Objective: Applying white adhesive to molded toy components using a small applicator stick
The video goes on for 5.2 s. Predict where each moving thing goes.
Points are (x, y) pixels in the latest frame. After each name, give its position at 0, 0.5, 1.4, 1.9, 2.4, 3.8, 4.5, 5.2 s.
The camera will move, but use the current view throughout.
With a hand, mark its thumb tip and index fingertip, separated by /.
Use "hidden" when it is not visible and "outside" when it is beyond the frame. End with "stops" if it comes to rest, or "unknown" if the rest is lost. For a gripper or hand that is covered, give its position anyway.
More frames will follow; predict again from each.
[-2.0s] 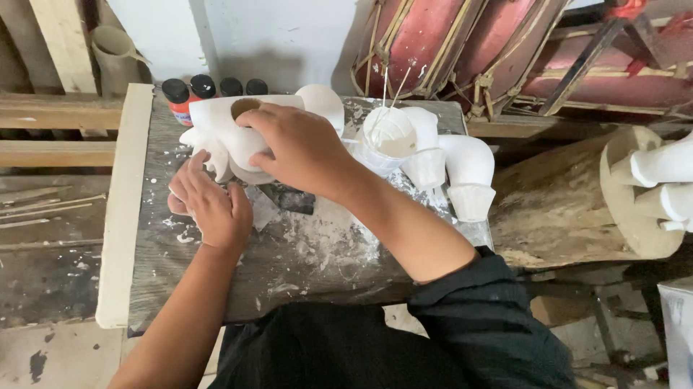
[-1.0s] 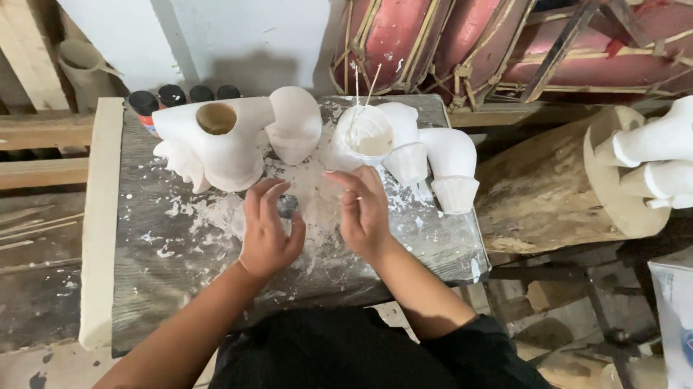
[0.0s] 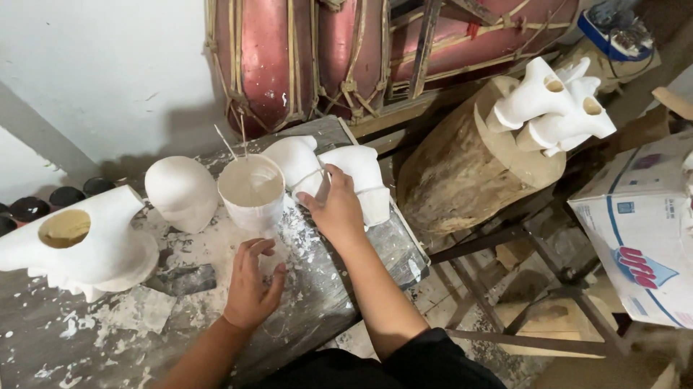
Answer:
plain white toy torso with a neck hole: (298, 165) (287, 169) (264, 230) (202, 271) (232, 266) (197, 277) stops
thin white applicator stick: (322, 174) (312, 175) hidden hidden (337, 202) (244, 177) (241, 195) (247, 188)
left hand: (281, 263)/(272, 243) (275, 268)/(267, 246) (276, 315)/(222, 253) (236, 316)/(208, 272) (238, 310)/(198, 257) (230, 314)/(125, 295) (227, 312)/(130, 294) (234, 316)/(143, 298)
right hand: (299, 194)/(328, 167) (290, 210)/(312, 170) (258, 302)/(318, 259) (246, 325)/(252, 255) (335, 204)/(321, 198) (241, 190)/(236, 177) (239, 202)/(239, 199) (243, 196)/(241, 196)

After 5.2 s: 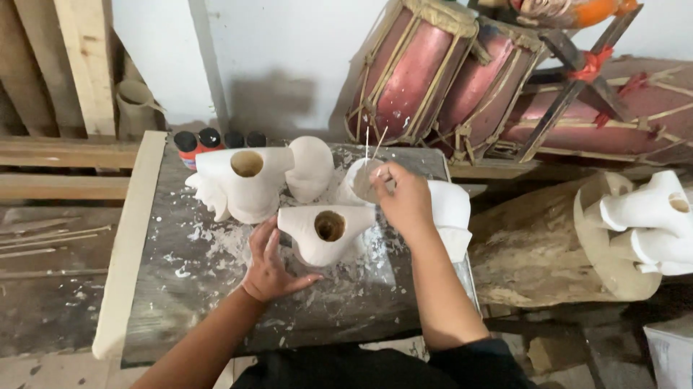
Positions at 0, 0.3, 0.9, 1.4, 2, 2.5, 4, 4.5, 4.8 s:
thin white applicator stick: (378, 177) (390, 172) (396, 191) (400, 186) (405, 192) (430, 192) (417, 204) (428, 202) (409, 204)
left hand: (322, 272)/(277, 226) (322, 269)/(276, 224) (320, 262)/(271, 215) (317, 263)/(274, 217) (316, 262)/(274, 217) (317, 263)/(280, 217) (317, 269)/(277, 221) (322, 271)/(304, 211) (324, 266)/(306, 209)
right hand: (372, 182)/(370, 182) (389, 172)/(388, 170) (402, 191)/(400, 189) (429, 183)/(425, 184) (411, 185)/(413, 188) (474, 192)/(470, 189) (454, 199)/(452, 191) (464, 200)/(460, 192) (442, 200)/(438, 192)

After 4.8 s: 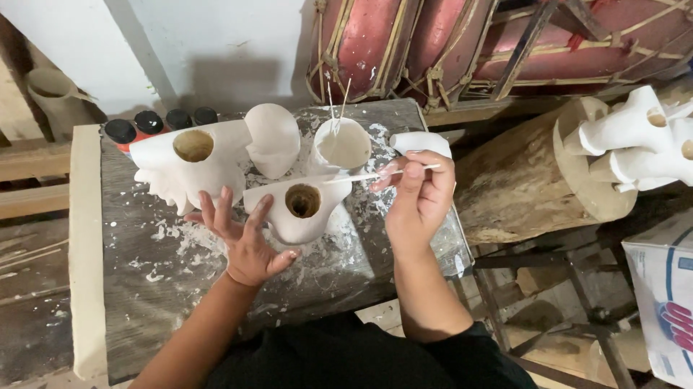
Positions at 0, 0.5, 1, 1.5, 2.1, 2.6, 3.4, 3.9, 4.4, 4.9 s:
thin white applicator stick: (382, 174) (394, 172) (398, 169) (401, 167) (378, 171) (381, 169) (360, 170) (372, 171) (375, 174) (392, 189)
left hand: (302, 253)/(273, 195) (304, 246)/(271, 196) (303, 246)/(272, 197) (306, 246)/(273, 196) (305, 244)/(273, 197) (305, 243)/(274, 197) (303, 240)/(272, 196) stops
right hand: (418, 164)/(413, 157) (429, 160)/(424, 152) (434, 157)/(430, 146) (434, 158)/(429, 143) (414, 159)/(408, 146) (417, 156)/(410, 143) (389, 151)/(379, 147) (395, 152)/(386, 160) (398, 151)/(389, 167) (433, 187)/(411, 183)

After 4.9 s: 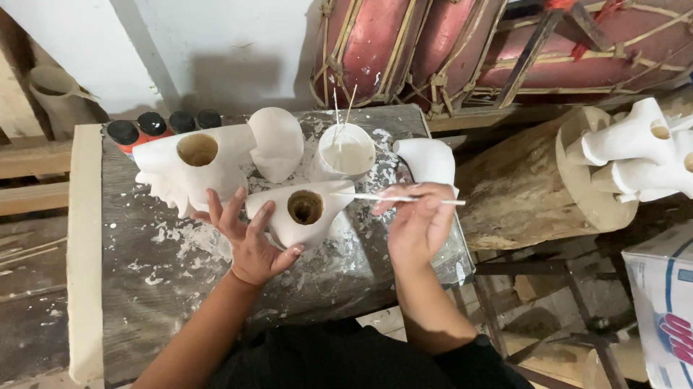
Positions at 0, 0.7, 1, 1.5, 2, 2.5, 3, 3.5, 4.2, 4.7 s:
thin white applicator stick: (398, 199) (393, 215) (388, 220) (386, 215) (397, 214) (409, 208) (412, 207) (408, 200) (386, 204) (391, 184)
right hand: (440, 199)/(418, 193) (419, 224)/(396, 213) (415, 231)/(393, 219) (410, 219)/(390, 211) (422, 218)/(398, 208) (435, 213)/(412, 200) (439, 213)/(420, 197) (430, 207)/(409, 188) (403, 204)/(380, 189) (406, 179)/(384, 166)

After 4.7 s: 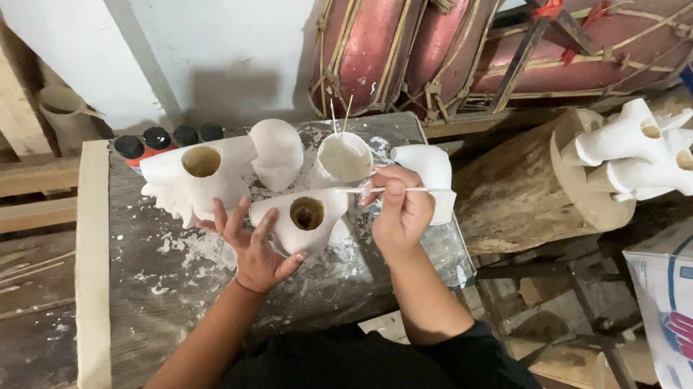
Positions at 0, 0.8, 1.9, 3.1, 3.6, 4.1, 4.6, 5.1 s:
thin white applicator stick: (382, 190) (375, 190) (397, 197) (407, 201) (387, 206) (386, 198) (401, 191) (380, 236)
right hand: (396, 185)/(375, 173) (390, 180)/(369, 169) (412, 192)/(390, 178) (432, 201)/(412, 185) (406, 204)/(385, 189) (399, 192)/(376, 179) (413, 184)/(396, 169) (405, 249)/(385, 231)

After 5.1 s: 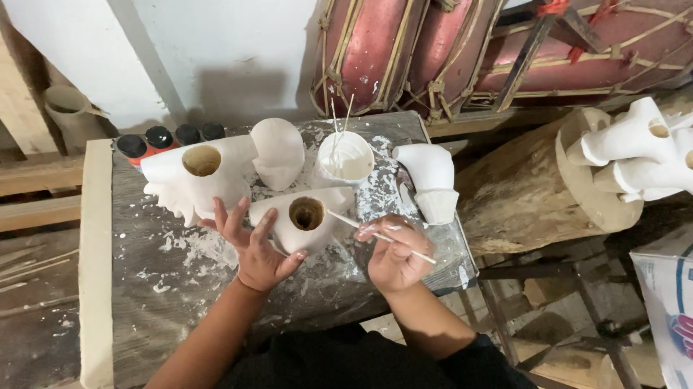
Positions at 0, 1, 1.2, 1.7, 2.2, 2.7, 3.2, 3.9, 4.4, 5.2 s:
thin white applicator stick: (381, 237) (386, 202) (382, 200) (391, 210) (398, 212) (402, 209) (405, 206) (405, 210) (393, 213) (385, 203)
right hand: (406, 249)/(387, 231) (409, 191)/(408, 181) (406, 190)/(404, 180) (409, 205)/(411, 198) (418, 207)/(420, 201) (421, 205)/(422, 199) (424, 205)/(426, 198) (424, 210)/(427, 204) (408, 212)/(410, 208) (404, 198)/(404, 191)

